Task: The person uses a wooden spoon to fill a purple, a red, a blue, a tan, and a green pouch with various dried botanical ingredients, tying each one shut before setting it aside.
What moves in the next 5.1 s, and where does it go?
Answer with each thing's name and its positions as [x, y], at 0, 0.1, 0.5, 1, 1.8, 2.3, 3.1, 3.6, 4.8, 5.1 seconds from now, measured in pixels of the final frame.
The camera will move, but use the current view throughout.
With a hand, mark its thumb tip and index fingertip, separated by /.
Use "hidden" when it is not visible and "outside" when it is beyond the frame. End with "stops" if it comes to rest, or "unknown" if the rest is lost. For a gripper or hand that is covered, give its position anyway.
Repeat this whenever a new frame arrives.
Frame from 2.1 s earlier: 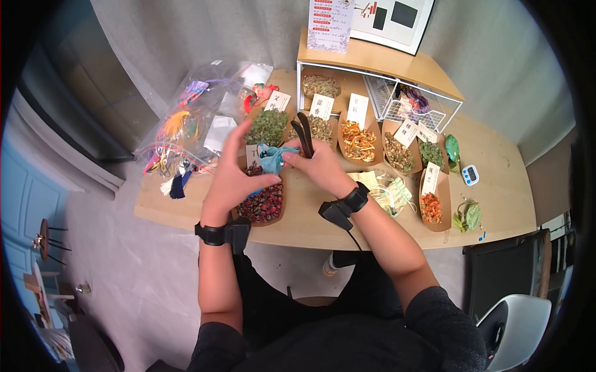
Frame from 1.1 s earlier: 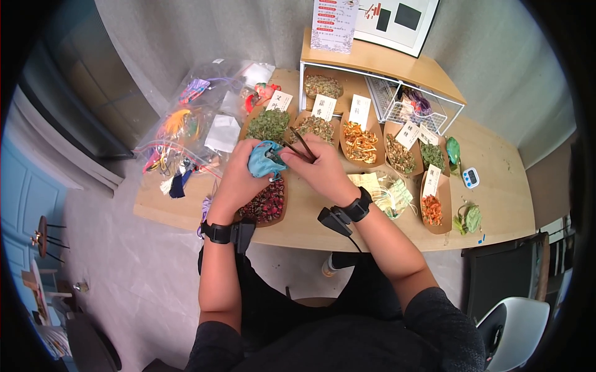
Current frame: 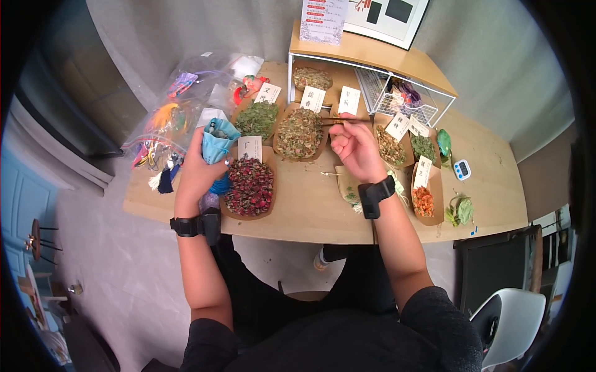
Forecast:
blue drawstring pouch with tassel: [219, 141] [224, 143] [227, 143] [231, 146] [240, 150] stops
dark wooden tongs: [341, 121] [348, 126] [343, 127] [337, 132] [338, 126] [336, 118] [311, 116] [313, 117] [320, 115] [295, 126]
left hand: [229, 160]/[218, 128] [232, 163]/[223, 130] [234, 163]/[225, 130] [238, 165]/[230, 133] [244, 170]/[238, 139] [240, 168]/[237, 138] [238, 168]/[235, 138] [240, 168]/[233, 138] [242, 170]/[236, 140] [241, 170]/[238, 139]
right hand: [352, 119]/[341, 113] [349, 118]/[339, 118] [344, 122]/[342, 123] [329, 135]/[334, 130] [334, 127]/[335, 124] [340, 116]/[337, 112] [312, 114]/[311, 114] [316, 113]/[315, 113] [322, 111]/[322, 113] [310, 117]/[299, 119]

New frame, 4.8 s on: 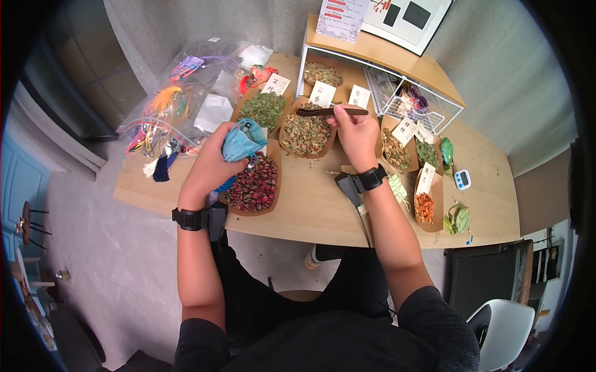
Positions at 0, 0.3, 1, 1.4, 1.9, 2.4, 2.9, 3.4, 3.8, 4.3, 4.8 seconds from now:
blue drawstring pouch with tassel: [243, 140] [244, 141] [245, 141] [244, 142] [244, 142] [247, 144] [250, 146] [253, 147] [252, 142] [249, 141] [249, 138]
dark wooden tongs: [332, 112] [309, 121] [334, 119] [335, 120] [335, 127] [338, 127] [340, 120] [335, 117] [327, 110] [283, 122] [337, 120]
left hand: [246, 162]/[243, 130] [246, 162]/[245, 129] [245, 163]/[244, 129] [244, 164]/[243, 130] [243, 164]/[244, 131] [247, 166]/[246, 131] [250, 168]/[250, 136] [253, 167]/[252, 139] [255, 162]/[250, 137] [253, 160]/[248, 136] [253, 158]/[244, 133]
right hand: [335, 108]/[333, 110] [326, 112]/[313, 114] [339, 114]/[336, 116] [337, 117]/[335, 118] [329, 127]/[331, 126] [329, 128]/[332, 127] [340, 118]/[341, 118] [337, 115]/[337, 115] [329, 106]/[330, 107] [271, 134]/[272, 126] [331, 124]/[332, 117]

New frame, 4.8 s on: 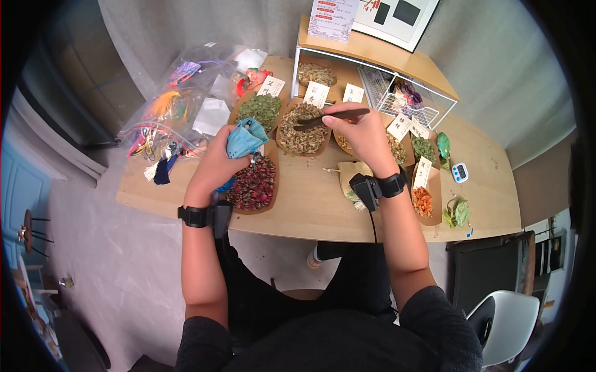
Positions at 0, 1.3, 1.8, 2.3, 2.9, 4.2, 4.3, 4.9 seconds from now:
dark wooden tongs: [331, 117] [334, 134] [332, 132] [333, 119] [308, 119] [310, 122] [312, 124] [323, 127]
right hand: [325, 121]/[326, 114] [329, 136]/[330, 130] [327, 133]/[329, 127] [332, 118]/[332, 115] [308, 119]/[307, 113] [306, 123]/[308, 119] [309, 125]/[312, 122] [319, 131]/[320, 124]

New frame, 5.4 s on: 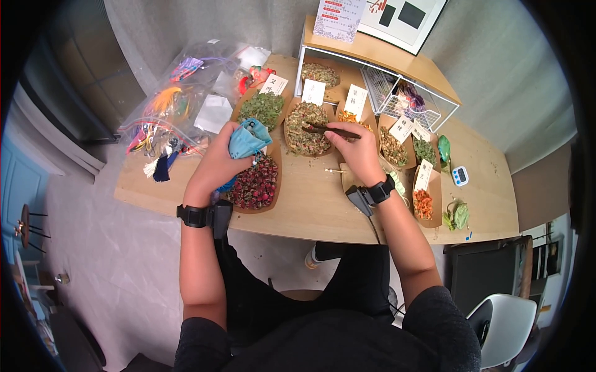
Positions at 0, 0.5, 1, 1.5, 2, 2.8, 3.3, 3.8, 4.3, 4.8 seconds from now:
blue drawstring pouch with tassel: [249, 139] [249, 140] [253, 142] [255, 141] [256, 140] [251, 138] [249, 139] [199, 115] [340, 171] [352, 175]
dark wooden tongs: [332, 130] [330, 135] [332, 134] [333, 127] [314, 128] [310, 123] [294, 126] [352, 143] [360, 183] [358, 175]
left hand: [252, 159]/[245, 134] [252, 158]/[246, 134] [255, 161]/[251, 136] [256, 161]/[252, 135] [258, 160]/[252, 134] [254, 159]/[249, 130] [253, 157]/[248, 128] [225, 127]/[201, 108] [359, 184]/[336, 154] [349, 183]/[342, 165]
right hand: [329, 133]/[330, 127] [326, 137]/[326, 133] [329, 136]/[329, 131] [331, 129]/[332, 124] [313, 131]/[311, 124] [308, 127]/[304, 119] [291, 136]/[282, 125] [350, 150]/[351, 141] [371, 206]/[364, 195] [365, 183]/[365, 175]

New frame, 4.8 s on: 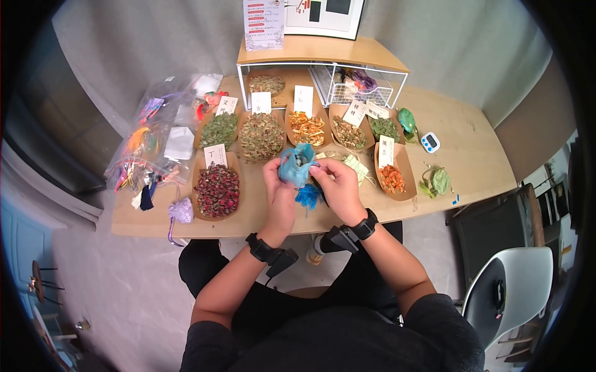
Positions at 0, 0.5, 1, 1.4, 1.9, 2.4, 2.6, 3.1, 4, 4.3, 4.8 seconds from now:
blue drawstring pouch with tassel: [296, 166] [309, 172] [316, 174] [315, 178] [332, 175] [326, 189] [313, 196] [295, 190] [281, 176] [275, 180] [275, 180]
left hand: [292, 174]/[284, 160] [287, 175]/[285, 169] [292, 175]/[292, 168] [307, 186]/[305, 182] [297, 181]/[298, 193] [300, 176]/[313, 181] [287, 170]/[302, 173] [279, 166]/[288, 165] [221, 148]/[223, 134] [222, 148]/[245, 137] [244, 149]/[266, 137]
right hand: [311, 171]/[311, 163] [326, 169]/[323, 165] [331, 166]/[327, 165] [329, 166]/[325, 166] [359, 154]/[360, 161] [359, 170]/[357, 167] [329, 192]/[336, 158] [303, 194]/[306, 184] [278, 176]/[281, 170] [284, 186]/[289, 172] [318, 170]/[322, 160]

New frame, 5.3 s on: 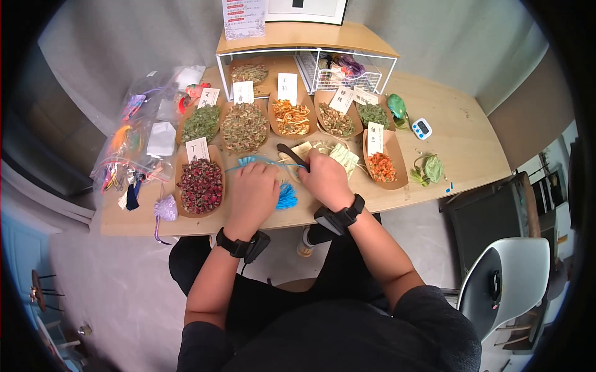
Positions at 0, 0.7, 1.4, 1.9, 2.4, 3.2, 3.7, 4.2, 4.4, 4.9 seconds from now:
blue drawstring pouch with tassel: [251, 163] [235, 173] stops
dark wooden tongs: [294, 157] [305, 142] [358, 95] [322, 122] [310, 116] [318, 97] [301, 98] [307, 102] [306, 97] [323, 94]
tan drawstring pouch with tassel: [300, 153] [300, 153] [301, 113] [280, 158] [287, 154] [289, 157] [286, 153] [276, 150] [276, 150] hidden
left hand: [276, 183]/[276, 173] [274, 178]/[280, 155] [288, 158]/[279, 139] [299, 177]/[293, 135] [298, 175]/[284, 141] [303, 180]/[289, 150] [300, 175]/[283, 146] [295, 169]/[274, 142] [294, 169]/[274, 144] unknown
right hand: [304, 168]/[312, 163] [308, 153]/[314, 145] [328, 108]/[335, 103] [297, 146]/[297, 139] [295, 133]/[299, 119] [311, 89]/[307, 94] [293, 100]/[294, 96] [313, 94]/[304, 97] [309, 91]/[300, 92] [317, 92]/[317, 94]

